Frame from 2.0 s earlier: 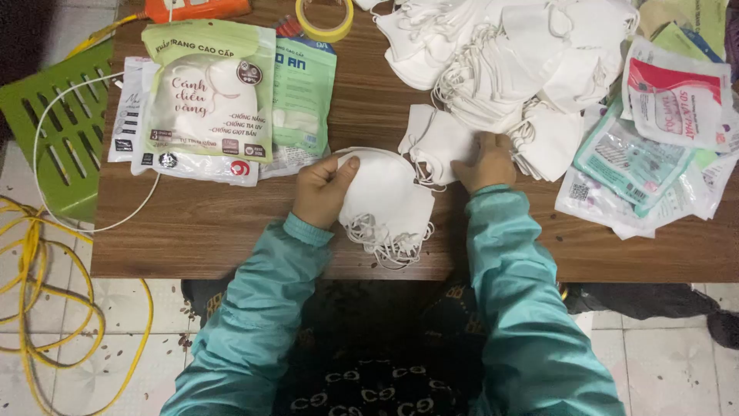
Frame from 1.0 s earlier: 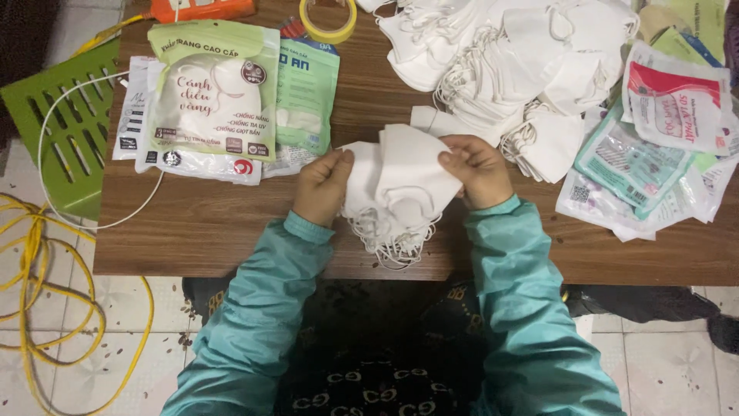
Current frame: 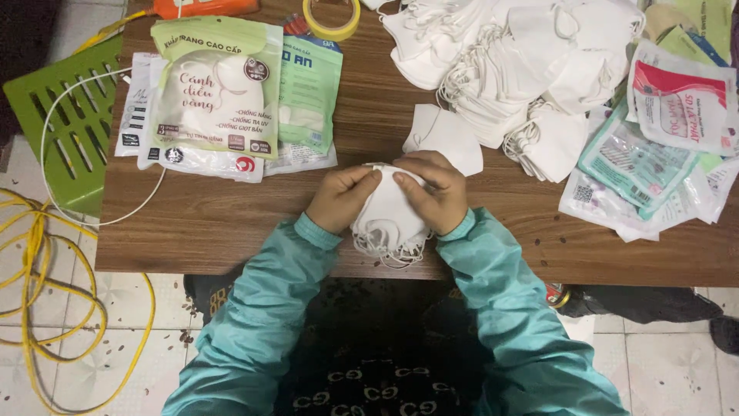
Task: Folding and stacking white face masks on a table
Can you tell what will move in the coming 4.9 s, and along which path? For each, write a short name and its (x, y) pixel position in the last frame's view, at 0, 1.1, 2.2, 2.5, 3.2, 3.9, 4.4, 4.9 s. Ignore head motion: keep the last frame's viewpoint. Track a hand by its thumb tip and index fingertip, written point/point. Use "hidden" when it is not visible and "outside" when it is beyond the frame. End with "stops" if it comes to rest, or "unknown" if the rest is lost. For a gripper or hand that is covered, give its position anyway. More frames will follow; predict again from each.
stack of white face masks: (389, 214) (388, 203) (395, 207) (392, 212) (402, 222) (393, 212) (390, 214) (387, 219)
white folded face mask: (446, 136) (441, 141) (400, 189) hidden hidden hidden hidden hidden
white folded face mask: hidden hidden (435, 132) (435, 132) (434, 160) (403, 188) (397, 198) hidden
left hand: (382, 169)/(390, 177) (353, 167)/(356, 164) (370, 162)/(375, 157) (372, 167)/(377, 167) (393, 188)/(396, 182) (356, 154)/(370, 149) (375, 170)/(385, 159) (334, 149)/(340, 134)
right hand: (396, 176)/(395, 163) (454, 151)/(465, 143) (421, 178)/(423, 173) (434, 147)/(438, 139) (436, 168)/(460, 133) (413, 178)/(416, 179) (403, 185)/(407, 187) (387, 244)/(377, 198)

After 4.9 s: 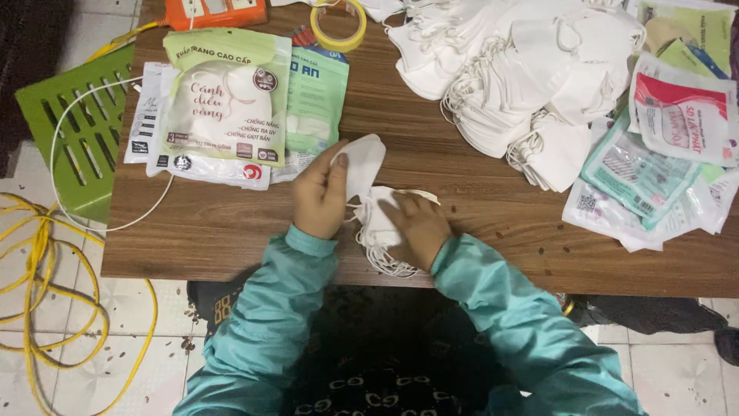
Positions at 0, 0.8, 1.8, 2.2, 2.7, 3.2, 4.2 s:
stack of white face masks: (393, 225) (462, 171) stops
bunch of white face masks: (361, 164) (380, 193) (378, 194) (372, 186) (368, 180) (382, 206) (381, 195)
white folded face mask: hidden hidden hidden (449, 155) (435, 166) (399, 206) hidden
left hand: (340, 156)/(346, 142) (356, 163)/(363, 153) (357, 165)/(365, 155) (355, 162)/(361, 151) (355, 163)/(360, 150) (370, 171)/(381, 162) (369, 170)/(373, 161)
right hand: (391, 251)/(381, 205) (464, 154)/(469, 134) (450, 167)/(463, 140) (458, 156)/(460, 138) (460, 147)/(455, 140) (406, 180)/(406, 174) (446, 169)/(471, 139)

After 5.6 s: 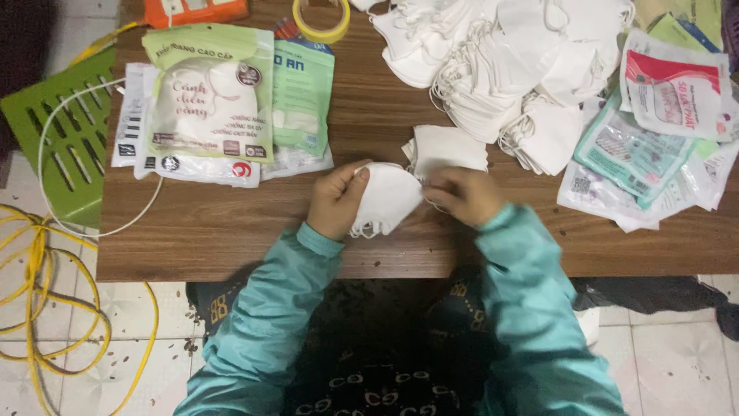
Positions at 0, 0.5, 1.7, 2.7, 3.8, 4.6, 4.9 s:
bunch of white face masks: (387, 196) (379, 191) (374, 192) (376, 193) (377, 193) (377, 194) (368, 186)
left hand: (365, 170)/(371, 160) (359, 169)/(366, 158) (356, 165)/(362, 155) (356, 164)/(362, 154) (357, 164)/(364, 156) (359, 164)/(365, 155) (354, 161)/(359, 152)
right hand: (419, 191)/(424, 177) (536, 239)/(546, 222) (408, 235)/(397, 223) (442, 161)/(465, 131) (446, 163)/(457, 126) (449, 157)/(455, 133) (444, 149)/(447, 144)

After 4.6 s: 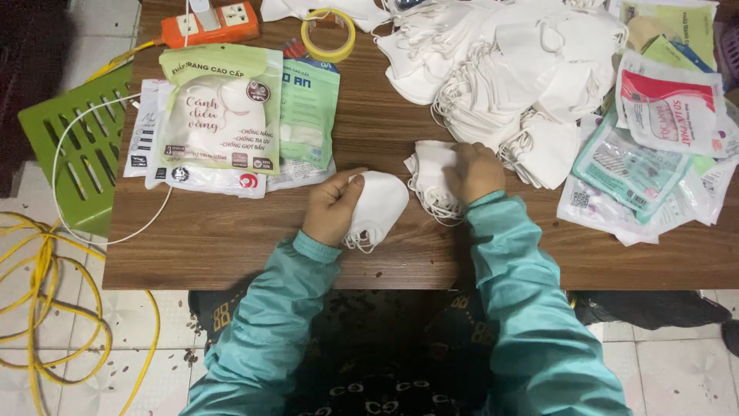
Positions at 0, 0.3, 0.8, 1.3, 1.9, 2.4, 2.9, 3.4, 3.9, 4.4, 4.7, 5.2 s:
bunch of white face masks: (378, 206) (368, 198) (380, 213) (390, 213) (376, 199) (374, 195) (365, 189) (383, 206) (384, 217) (393, 221) (394, 229) (381, 207)
white folded face mask: (440, 164) (431, 169) (392, 210) (398, 213) hidden hidden hidden hidden hidden hidden hidden hidden
white folded face mask: hidden hidden hidden hidden hidden (444, 169) (425, 188) (387, 208) hidden hidden hidden hidden
left hand: (360, 178)/(366, 169) (355, 174)/(360, 165) (363, 174)/(372, 166) (376, 198)/(389, 190) (372, 189)/(377, 180) (370, 187)/(373, 176) (364, 178)/(363, 167) (369, 180)/(378, 182) (369, 176)/(382, 200) (380, 182)/(388, 205) (390, 195)/(392, 210) (362, 179)/(367, 186)
right hand: (448, 172)/(454, 149) (442, 164)/(445, 158) (397, 199)/(398, 195) (393, 199)/(395, 194) (444, 180)/(464, 146) (463, 164)/(467, 151) (440, 172)/(445, 158) (392, 193)/(398, 171) (390, 194)/(384, 186) (399, 194)/(398, 184) (392, 200)/(394, 190) (442, 178)/(459, 154)

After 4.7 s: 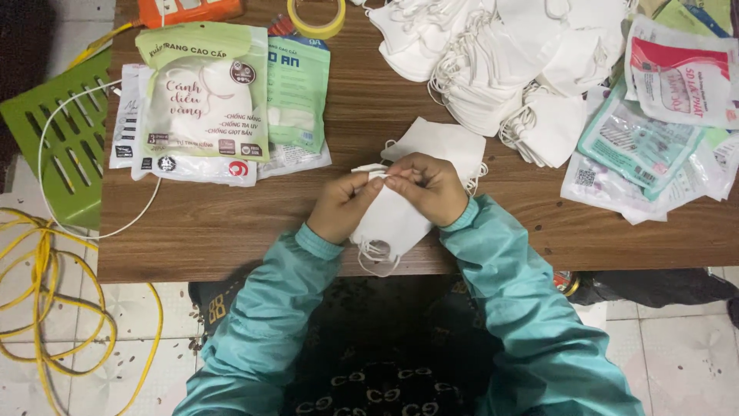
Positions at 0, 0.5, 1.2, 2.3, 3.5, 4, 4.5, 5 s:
bunch of white face masks: (389, 214) (375, 191) (367, 188) (375, 192) (373, 197) (370, 191) (369, 192) (363, 188)
white folded face mask: hidden hidden hidden (441, 152) (396, 196) hidden hidden hidden
left hand: (383, 178)/(386, 194) (355, 162)/(360, 169) (350, 169)/(361, 165) (349, 166)/(363, 158) (352, 163)/(360, 167) (352, 170)/(354, 173) (353, 168)/(356, 159) (347, 170)/(353, 158)
right hand: (387, 184)/(389, 173) (440, 159)/(458, 133) (431, 159)/(440, 150) (429, 168)/(431, 153) (405, 173)/(406, 163) (432, 151)/(434, 136) (431, 167)/(449, 130) (443, 141)/(445, 134)

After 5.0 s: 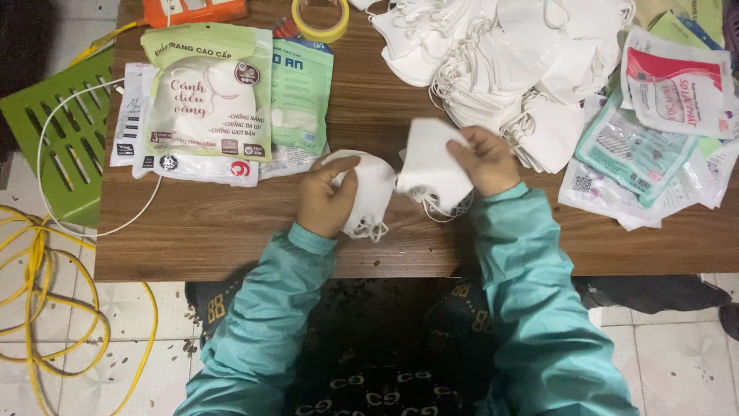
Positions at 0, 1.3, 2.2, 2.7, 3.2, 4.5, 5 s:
bunch of white face masks: (367, 191) (376, 199) (375, 196) (379, 195) stops
left hand: (352, 173)/(358, 161) (366, 174)/(372, 170) (361, 172)/(365, 166) (360, 160)/(362, 156) (362, 158)/(365, 155) (358, 154)/(373, 159) (364, 161)/(370, 160)
right hand: (446, 146)/(448, 139) (549, 228)/(547, 214) outside (438, 131)/(434, 125) (435, 169)/(450, 134) (394, 168)/(399, 162) (427, 153)/(434, 140)

